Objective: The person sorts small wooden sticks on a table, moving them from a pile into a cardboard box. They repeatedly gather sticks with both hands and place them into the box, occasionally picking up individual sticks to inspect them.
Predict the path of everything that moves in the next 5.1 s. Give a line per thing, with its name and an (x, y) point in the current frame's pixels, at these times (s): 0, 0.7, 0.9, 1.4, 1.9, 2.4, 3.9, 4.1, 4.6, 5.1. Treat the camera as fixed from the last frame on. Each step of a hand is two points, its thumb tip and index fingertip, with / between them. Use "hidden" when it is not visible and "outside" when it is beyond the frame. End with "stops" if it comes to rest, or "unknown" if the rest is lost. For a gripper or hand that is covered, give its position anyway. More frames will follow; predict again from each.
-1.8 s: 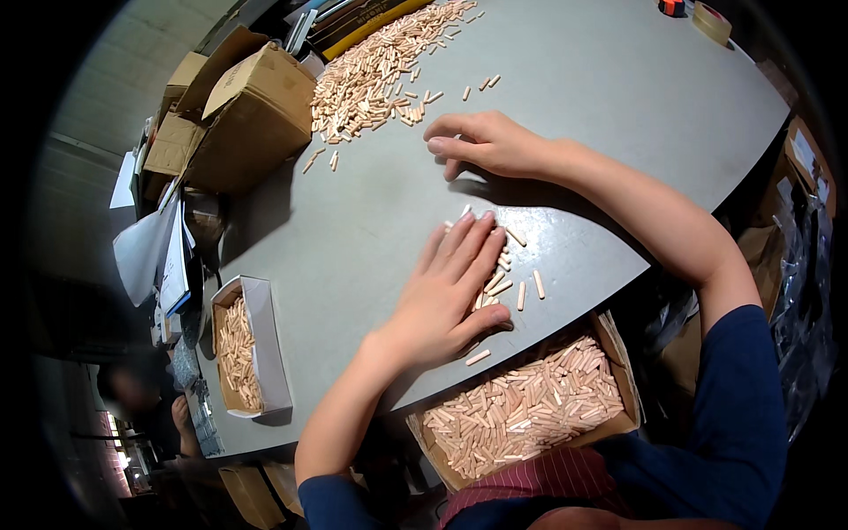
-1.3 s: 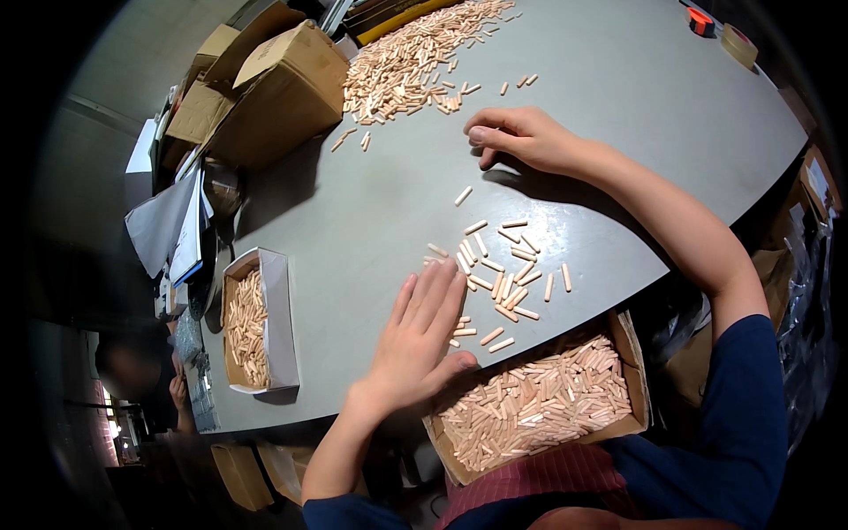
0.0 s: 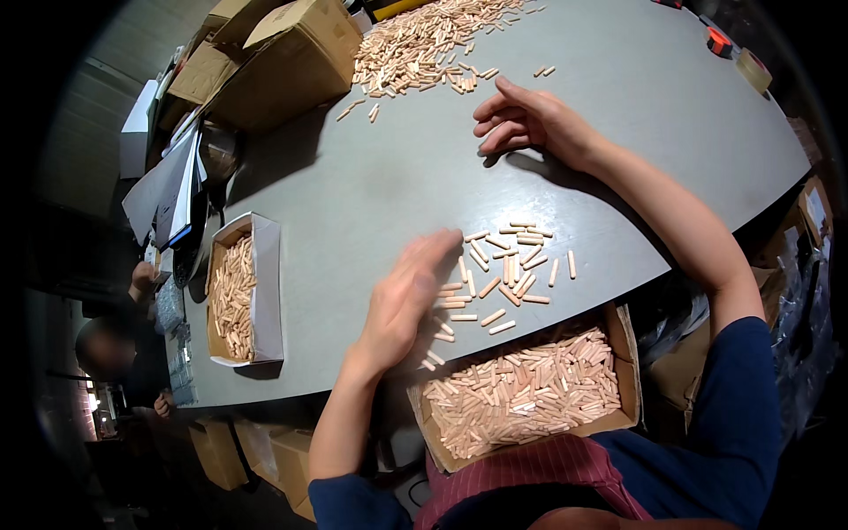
small bunch of wooden sticks: (493, 276) (519, 261) (516, 262) hidden hidden hidden hidden hidden hidden hidden
large bunch of wooden sticks: (407, 66) (407, 66) (407, 66) (407, 66) (407, 66) (413, 64) (428, 189) (434, 185) (456, 185) (461, 192)
left hand: (429, 273)/(453, 239) (415, 279)/(453, 255) (479, 231)/(491, 202) (552, 378)/(582, 362) (397, 153)/(330, 128) (436, 98)/(372, 64) (458, 233)/(416, 163) (441, 229)/(406, 165) (472, 283)/(474, 207) (462, 264)/(434, 185)
right hand: (501, 80)/(481, 120) (492, 91)/(481, 123) (490, 91)/(480, 121) (498, 95)/(495, 123) (506, 122)/(542, 64) (432, 72)/(463, 26) (446, 196)/(439, 150) (455, 157)/(451, 128) (478, 91)/(463, 109) (469, 111)/(461, 116)

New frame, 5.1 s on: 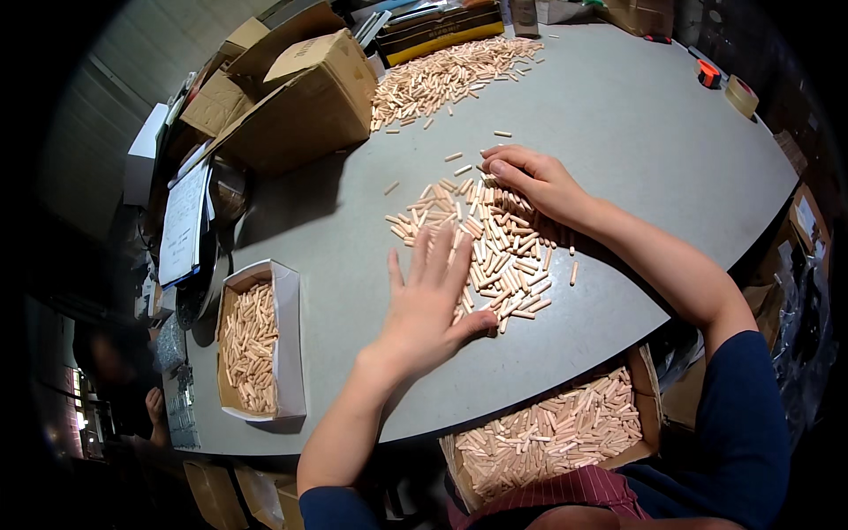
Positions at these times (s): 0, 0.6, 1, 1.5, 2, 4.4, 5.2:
left hand: (492, 317)/(464, 240) (479, 300)/(452, 233) (438, 260)/(424, 222) (412, 245)/(417, 244) (195, 318)/(190, 312) (484, 344)/(474, 340) (378, 337)/(360, 296)
right hand: (496, 166)/(485, 169) (503, 226)/(498, 222) (501, 236)/(495, 229) (487, 232)/(485, 228) (503, 156)/(496, 161) (488, 187)/(480, 184) (498, 178)/(489, 172)

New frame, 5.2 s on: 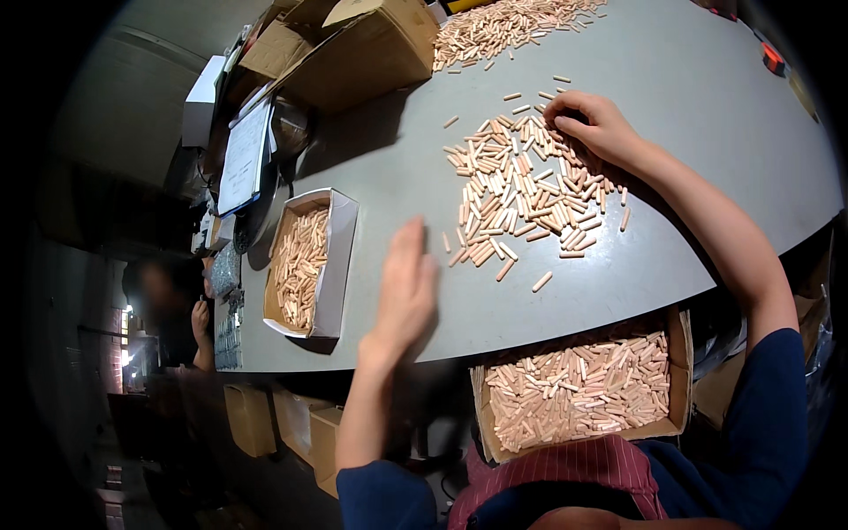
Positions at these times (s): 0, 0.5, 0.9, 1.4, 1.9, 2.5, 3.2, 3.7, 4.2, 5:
left hand: (427, 260)/(414, 220) (530, 335)/(531, 265) (457, 302)/(468, 275) (474, 314)/(490, 292) (501, 324)/(519, 284) (545, 383)/(574, 362) (577, 306)/(573, 232) (546, 326)/(520, 244) (546, 308)/(524, 228) (517, 258)/(525, 226)
right hand: (557, 121)/(549, 115) (554, 123)/(548, 119) (557, 126)/(553, 126) (556, 130)/(551, 128) (556, 130)/(549, 126) (558, 124)/(546, 124) (554, 104)/(545, 110) (553, 108)/(545, 113) (552, 108)/(542, 110) (557, 123)/(547, 122)

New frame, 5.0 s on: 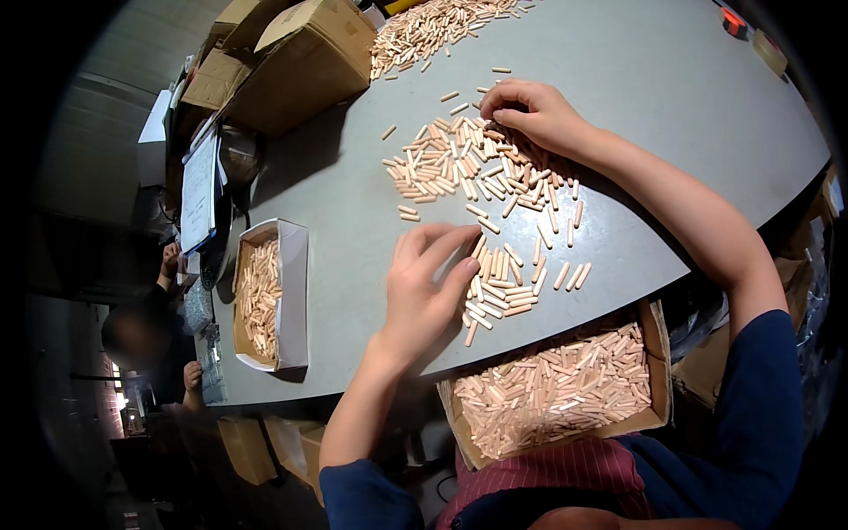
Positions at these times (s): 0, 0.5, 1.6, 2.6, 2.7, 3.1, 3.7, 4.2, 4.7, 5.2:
left hand: (468, 268)/(471, 233) (467, 266)/(484, 240) (278, 306)/(263, 287) (433, 272)/(439, 232) (444, 276)/(453, 235) (434, 283)/(455, 241) (513, 338)/(508, 268) (357, 308)/(392, 260) (432, 298)/(460, 247) (472, 378)/(516, 346)

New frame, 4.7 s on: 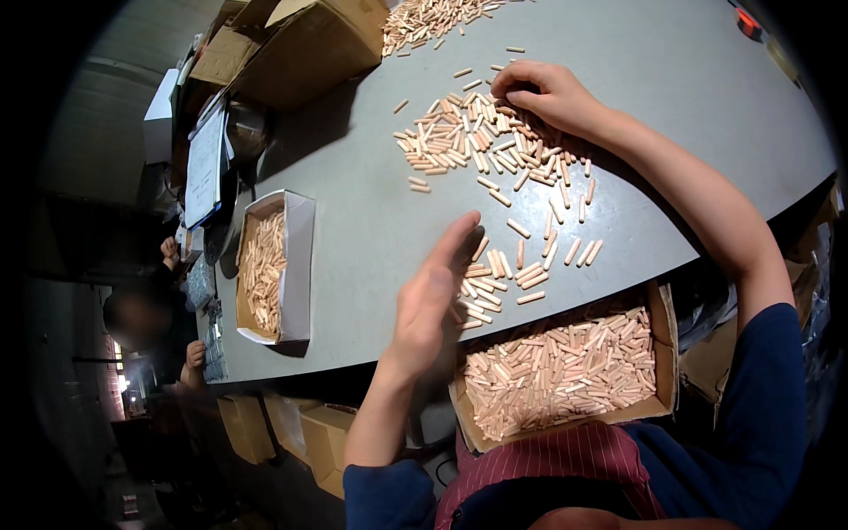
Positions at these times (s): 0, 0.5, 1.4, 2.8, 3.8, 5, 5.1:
left hand: (440, 267)/(469, 220) (478, 352)/(524, 322) (568, 332)/(593, 265) (510, 277)/(482, 200) (521, 307)/(501, 212) (492, 255)/(499, 242) (477, 253)/(484, 241)
right hand: (508, 94)/(494, 88) (509, 99)/(495, 95) (517, 54)/(505, 64) (506, 62)/(498, 77) (502, 61)/(493, 76) (502, 80)/(495, 86) (500, 80)/(493, 86)

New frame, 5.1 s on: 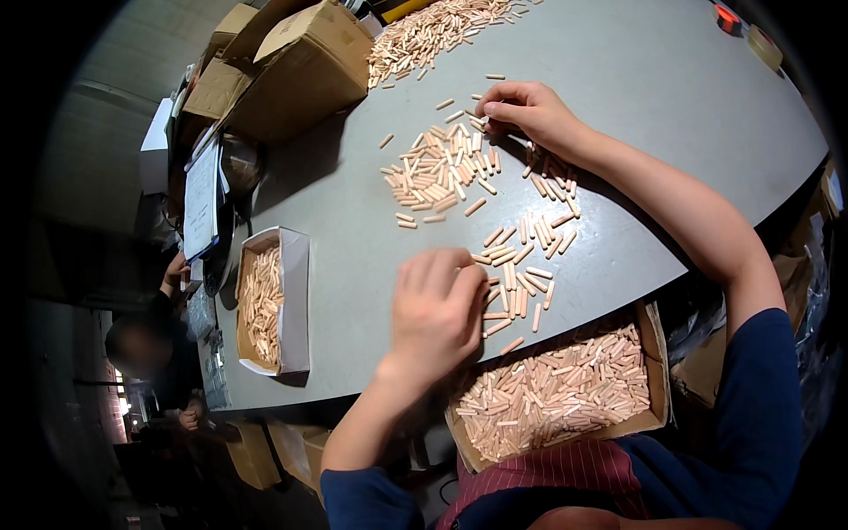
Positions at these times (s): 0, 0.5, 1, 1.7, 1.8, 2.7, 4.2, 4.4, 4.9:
left hand: (466, 284)/(471, 272) (277, 319)/(265, 306) (507, 289)/(480, 228) (542, 285)/(512, 218) (540, 283)/(510, 217) (432, 304)/(433, 280) (481, 292)/(487, 242) (488, 324)/(498, 270) (448, 318)/(474, 279)
right hand: (484, 109)/(478, 115) (495, 106)/(484, 108) (495, 101)/(487, 102) (513, 90)/(505, 93) (512, 89)/(504, 93) (496, 93)/(485, 96) stops

